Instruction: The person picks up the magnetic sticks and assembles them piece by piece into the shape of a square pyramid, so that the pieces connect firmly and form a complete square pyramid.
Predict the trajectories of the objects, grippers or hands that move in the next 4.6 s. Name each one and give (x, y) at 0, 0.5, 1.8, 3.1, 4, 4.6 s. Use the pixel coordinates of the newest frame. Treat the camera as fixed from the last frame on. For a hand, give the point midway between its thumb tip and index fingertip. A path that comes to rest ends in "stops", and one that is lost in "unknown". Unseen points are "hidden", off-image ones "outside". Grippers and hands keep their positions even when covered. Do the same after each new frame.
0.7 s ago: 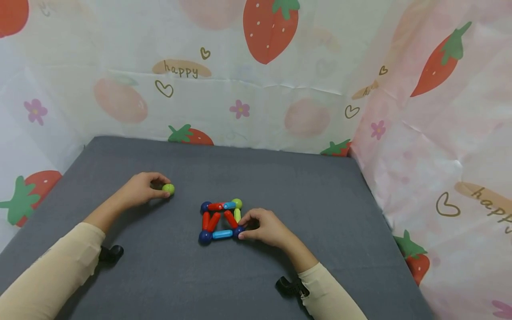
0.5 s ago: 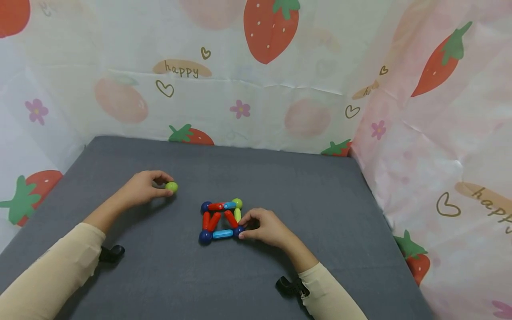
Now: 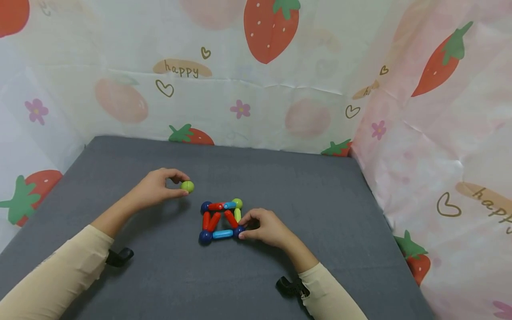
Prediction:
green magnetic ball: (187, 187) (202, 193) (223, 207) stops
left hand: (190, 187) (204, 192) (225, 205) (224, 203) (213, 216) (214, 218)

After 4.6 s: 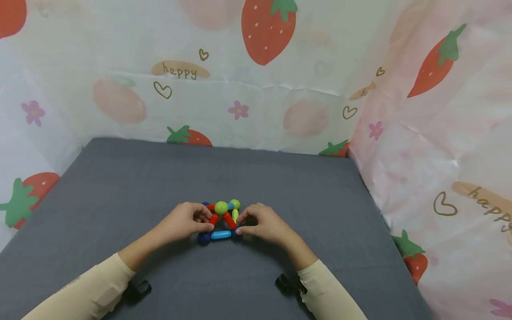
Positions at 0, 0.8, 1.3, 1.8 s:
right hand: (235, 221) (219, 203) (226, 196) (243, 192)

